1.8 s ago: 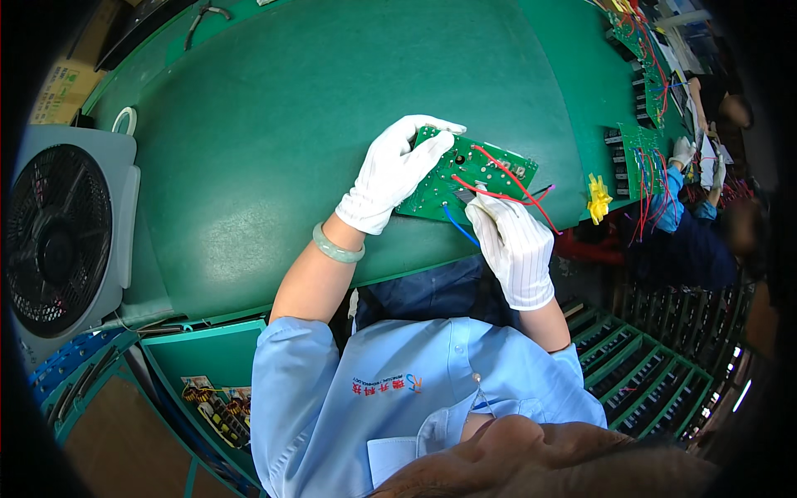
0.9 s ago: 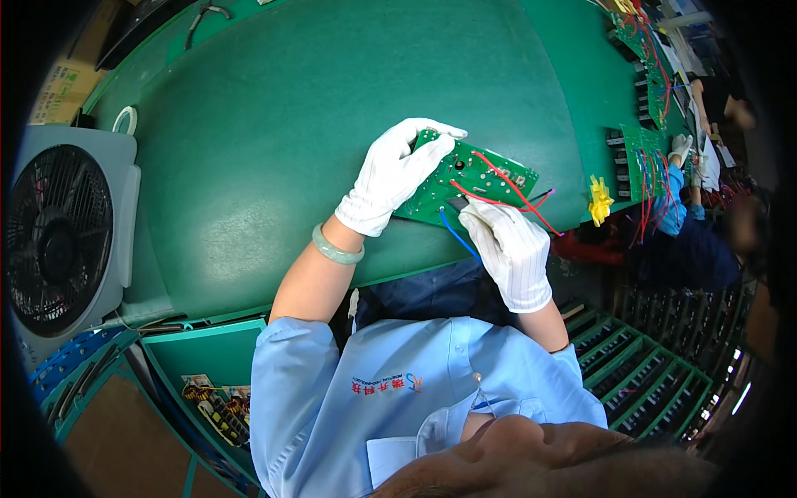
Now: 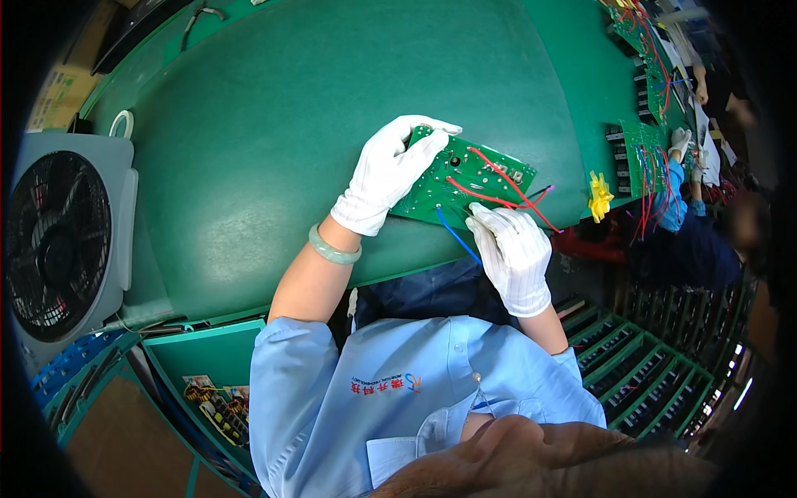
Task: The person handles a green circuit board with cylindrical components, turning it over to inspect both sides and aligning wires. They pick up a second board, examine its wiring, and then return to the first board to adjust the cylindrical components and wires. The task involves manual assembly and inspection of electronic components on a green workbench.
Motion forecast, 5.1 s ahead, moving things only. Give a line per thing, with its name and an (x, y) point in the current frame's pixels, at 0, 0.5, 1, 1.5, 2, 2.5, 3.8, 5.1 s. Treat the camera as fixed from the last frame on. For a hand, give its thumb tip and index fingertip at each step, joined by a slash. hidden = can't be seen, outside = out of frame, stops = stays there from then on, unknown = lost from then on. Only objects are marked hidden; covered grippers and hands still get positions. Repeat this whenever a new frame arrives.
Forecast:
right hand: (477, 224)/(480, 210) (461, 237)/(463, 223) (472, 248)/(471, 236) (496, 223)/(500, 208) (497, 222)/(498, 205) (499, 220)/(504, 205) (518, 262)/(533, 263) (510, 220)/(523, 213)

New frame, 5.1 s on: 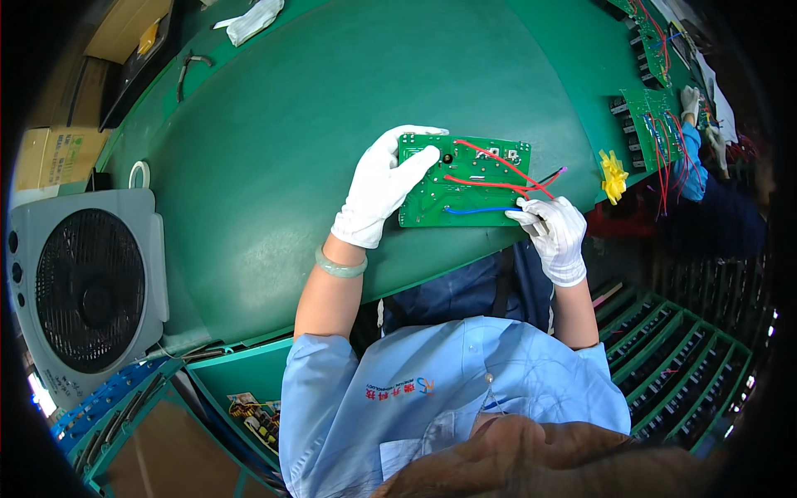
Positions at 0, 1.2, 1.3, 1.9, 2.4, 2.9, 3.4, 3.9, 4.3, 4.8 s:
green circuit board with capacitors and wires: (463, 181) (457, 175) (456, 175) (458, 172) (460, 171) (469, 171) (487, 194) stops
small flat metal blade: hidden hidden hidden hidden hidden hidden (562, 253) (591, 230) (569, 229) (558, 243)
left hand: (432, 153)/(435, 135) (390, 146)/(385, 113) (395, 150)/(390, 111) (405, 159)/(405, 118) (417, 159)/(407, 102) (428, 167)/(421, 111) (449, 193)/(451, 132) (444, 197)/(448, 134) (443, 195)/(444, 137) (452, 191)/(447, 141)
right hand: (519, 215)/(529, 207) (529, 207)/(528, 188) (527, 205)/(526, 187) (536, 202)/(536, 183) (505, 235)/(519, 205) (518, 231)/(529, 198) (534, 248)/(557, 215) (563, 216)/(571, 192) (549, 218)/(549, 203) (541, 225)/(545, 206)

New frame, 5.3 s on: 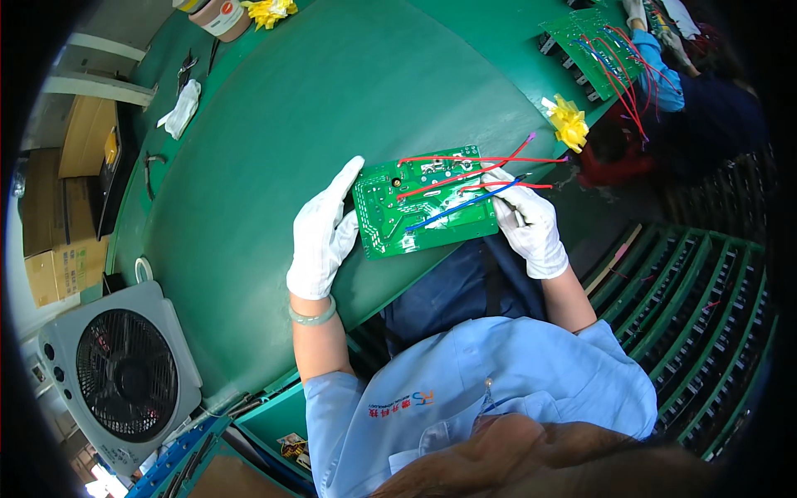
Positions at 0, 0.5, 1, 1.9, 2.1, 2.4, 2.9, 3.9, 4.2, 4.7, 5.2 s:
green circuit board with capacitors and wires: (425, 200) (417, 209) (415, 183) (423, 175) (423, 172) (424, 172) (431, 178) (469, 210) (469, 210) (463, 216) (461, 200)
small flat metal blade: (518, 215) (503, 179) (489, 147) (504, 130) (504, 128) (503, 127) (516, 148) (540, 193) stops
left hand: (374, 206)/(358, 162) (344, 194)/(348, 178) (357, 200)/(351, 201) (376, 199)/(361, 195) (379, 198)/(362, 191) (377, 197)/(361, 192) (389, 208)/(378, 203) (417, 245)/(424, 222) (420, 248)/(425, 224) (401, 236)/(405, 212) (404, 231)/(414, 211)
right hand: (498, 203)/(489, 185) (483, 190)/(472, 171) (476, 152)/(471, 162) (493, 142)/(484, 153) (493, 140)/(486, 154) (493, 141)/(487, 154) (503, 121)/(505, 173) (513, 190)/(509, 166) (514, 190)/(508, 167) (517, 180)/(512, 152) (507, 197)/(506, 170)

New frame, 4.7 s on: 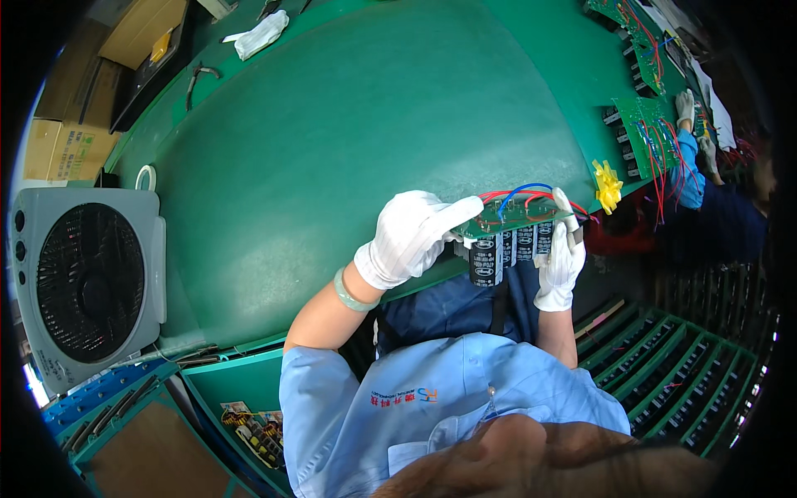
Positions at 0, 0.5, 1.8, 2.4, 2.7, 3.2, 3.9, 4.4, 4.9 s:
green circuit board with capacitors and wires: (508, 234) (507, 220) (483, 201) (480, 201) (479, 200) (476, 198) (465, 205) (466, 207) (447, 219)
small flat metal blade: (578, 234) (570, 239) (567, 209) (561, 212) (559, 213) hidden hidden hidden (478, 160)
left hand: (453, 232)/(467, 211) (460, 228)/(478, 212) (440, 190)/(437, 169) (438, 185)/(436, 169) (438, 183)/(436, 167) (430, 182)/(426, 153) (422, 169)/(422, 151) (445, 206)/(448, 170) (427, 221)/(428, 188)
right hand: (558, 219)/(559, 195) (539, 232)/(543, 209) (546, 199)/(542, 176) (536, 203)/(536, 177) (532, 205)/(538, 174) (513, 206)/(523, 173) (504, 247)/(512, 205) (578, 168)/(572, 149) (494, 164)/(484, 144)

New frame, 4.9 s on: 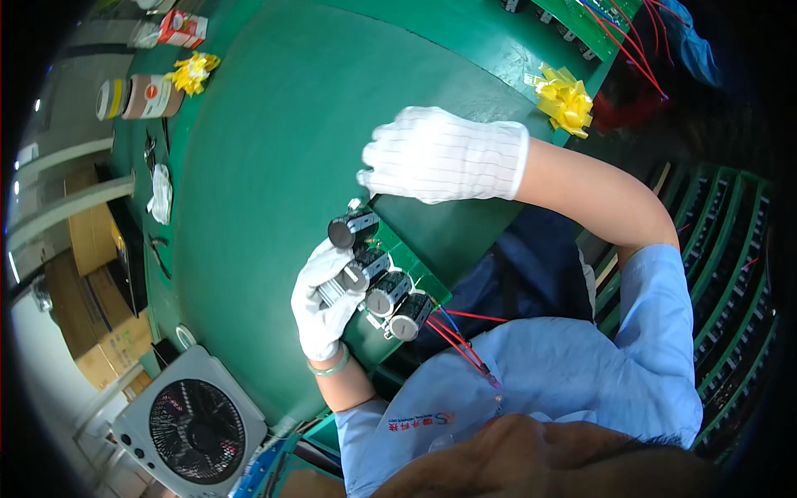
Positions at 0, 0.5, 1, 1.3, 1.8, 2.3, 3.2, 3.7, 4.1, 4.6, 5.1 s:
green circuit board with capacitors and wires: (384, 274) (377, 279) (377, 277) (378, 278) (378, 283) (375, 284) (363, 246) (397, 266) (405, 256) (398, 277) (402, 274)
small flat metal blade: (372, 197) hidden hidden hidden hidden (370, 195) (563, 155) (507, 171) (397, 209) (401, 234) (403, 227)
left hand: (366, 289)/(344, 262) (361, 301)/(336, 269) (362, 302)/(334, 269) (361, 297)/(341, 264) (362, 301)/(342, 268) (366, 309)/(344, 276) (347, 254)/(313, 231) (397, 296)/(359, 250) (370, 256)/(334, 203) (367, 276)/(347, 244) (368, 277)/(348, 247)
right hand: (394, 184)/(368, 173) (378, 200)/(365, 180) (374, 205)/(384, 189) (381, 209)/(396, 201) (389, 212)/(396, 210) (403, 196)/(391, 179) (556, 176)/(547, 152) (504, 179)/(479, 161) (420, 199)/(385, 198) (436, 219)/(385, 220) (437, 216)/(397, 216)

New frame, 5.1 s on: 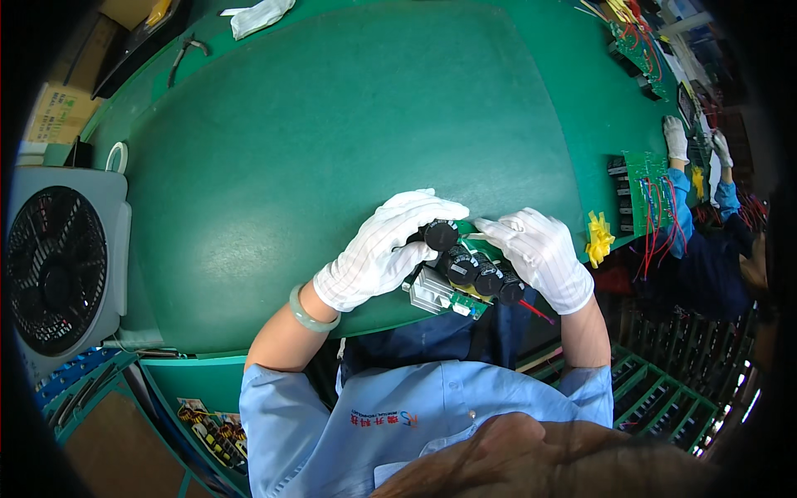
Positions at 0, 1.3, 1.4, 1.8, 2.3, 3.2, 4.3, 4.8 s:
small flat metal blade: (474, 235) (478, 245) (478, 246) (480, 244) (476, 241) hidden (497, 289) (508, 286)
left hand: (441, 250)/(455, 215) (438, 255)/(461, 217) (437, 255)/(462, 217) (435, 253)/(458, 214) (433, 252)/(460, 213) (436, 248)/(439, 207) (421, 242)/(429, 224) (426, 242)/(433, 228)
right hand: (503, 247)/(484, 224) (509, 261)/(491, 230) (509, 260)/(491, 229) (507, 256)/(487, 229) (504, 253)/(485, 228) (571, 288)/(587, 254) (503, 300)/(508, 284) (505, 307)/(503, 284)

